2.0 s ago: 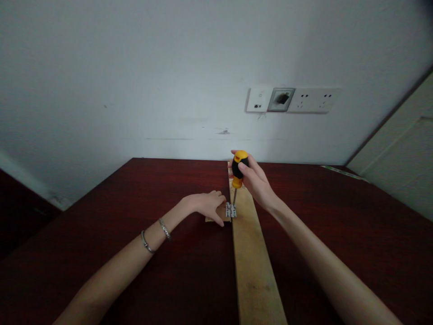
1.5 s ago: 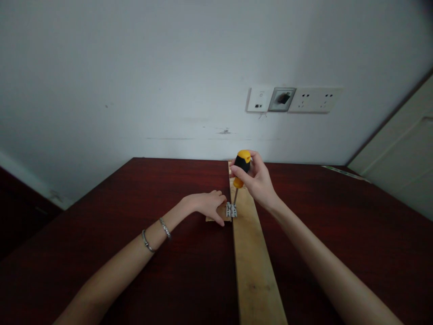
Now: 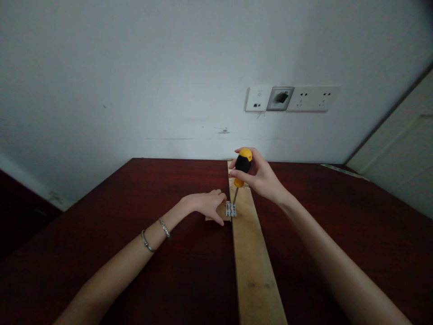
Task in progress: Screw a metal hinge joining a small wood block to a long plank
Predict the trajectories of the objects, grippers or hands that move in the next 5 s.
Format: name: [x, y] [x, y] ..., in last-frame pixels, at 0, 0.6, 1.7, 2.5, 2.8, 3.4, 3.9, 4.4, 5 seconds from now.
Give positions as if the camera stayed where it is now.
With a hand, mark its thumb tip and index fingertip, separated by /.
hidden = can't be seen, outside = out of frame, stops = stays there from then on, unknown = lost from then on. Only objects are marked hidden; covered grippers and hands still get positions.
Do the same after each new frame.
left hand: [224, 228]/[225, 205] [223, 228]/[225, 205] [232, 222]/[238, 193] [220, 189]/[224, 172] [217, 184]/[220, 174] [216, 213]/[223, 194] [219, 227]/[223, 203] stops
right hand: [231, 173]/[236, 156] [235, 173]/[236, 161] [243, 167]/[235, 149] [234, 169]/[236, 150] [234, 165]/[240, 155] [234, 168]/[241, 153] [238, 166]/[237, 155] [231, 169]/[235, 151] [242, 165]/[237, 150]

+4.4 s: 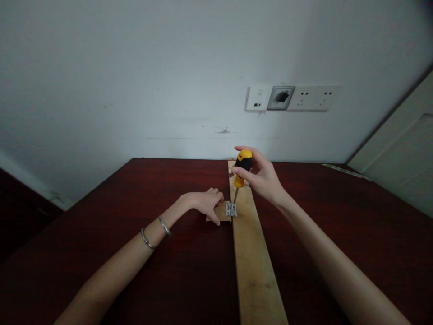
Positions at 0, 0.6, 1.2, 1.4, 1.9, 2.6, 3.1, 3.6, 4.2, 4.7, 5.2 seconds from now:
right hand: [232, 169]/[236, 151] [243, 165]/[238, 150] [237, 174]/[237, 155] [234, 171]/[236, 159] [246, 158]/[236, 152] [241, 164]/[235, 155] [235, 165]/[236, 158] [234, 169]/[242, 159] [241, 167]/[238, 161] [238, 165]/[238, 155] [242, 169]/[236, 151]

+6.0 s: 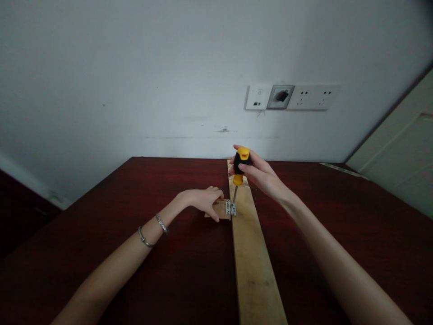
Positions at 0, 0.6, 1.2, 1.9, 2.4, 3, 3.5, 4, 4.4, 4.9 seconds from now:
right hand: [240, 166]/[234, 151] [237, 163]/[233, 152] [236, 173]/[242, 161] [242, 173]/[241, 159] [229, 173]/[239, 161] [233, 169]/[239, 162] [242, 158]/[233, 154] [234, 166]/[242, 157] [250, 157]/[232, 153] [238, 166]/[242, 151]

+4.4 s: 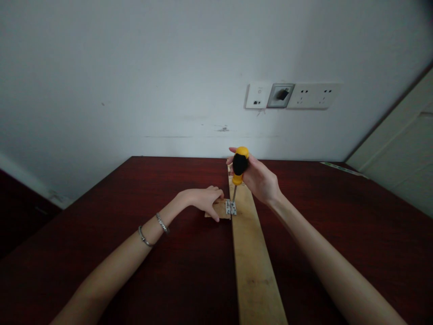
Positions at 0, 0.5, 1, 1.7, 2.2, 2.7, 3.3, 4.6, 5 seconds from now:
right hand: [249, 156]/[232, 153] [238, 165]/[242, 150] [236, 164]/[240, 158] [238, 163]/[238, 160] [244, 162]/[234, 154] [232, 167]/[243, 161] [237, 169]/[237, 162] [243, 165]/[233, 161] [233, 170]/[241, 163]

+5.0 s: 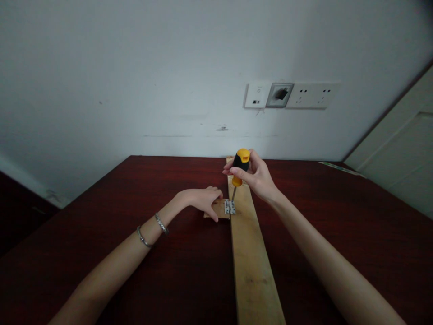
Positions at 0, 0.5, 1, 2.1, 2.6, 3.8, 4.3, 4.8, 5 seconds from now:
right hand: [232, 170]/[240, 163] [236, 169]/[229, 160] [227, 172]/[241, 164] [230, 170]/[243, 163] [238, 174]/[235, 151] [235, 169]/[244, 158] [239, 164]/[234, 157] [241, 163]/[232, 152] [242, 163]/[232, 153]

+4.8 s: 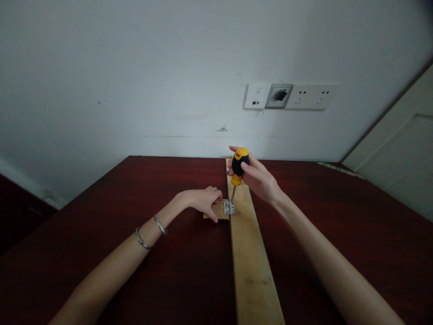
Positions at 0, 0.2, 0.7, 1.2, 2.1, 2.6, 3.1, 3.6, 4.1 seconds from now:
right hand: [241, 164]/[232, 153] [241, 164]/[232, 154] [237, 167]/[232, 154] [235, 171]/[240, 161] [231, 169]/[240, 162] [237, 165]/[232, 158] [237, 164]/[232, 155] [233, 168]/[241, 161] [242, 168]/[233, 155]

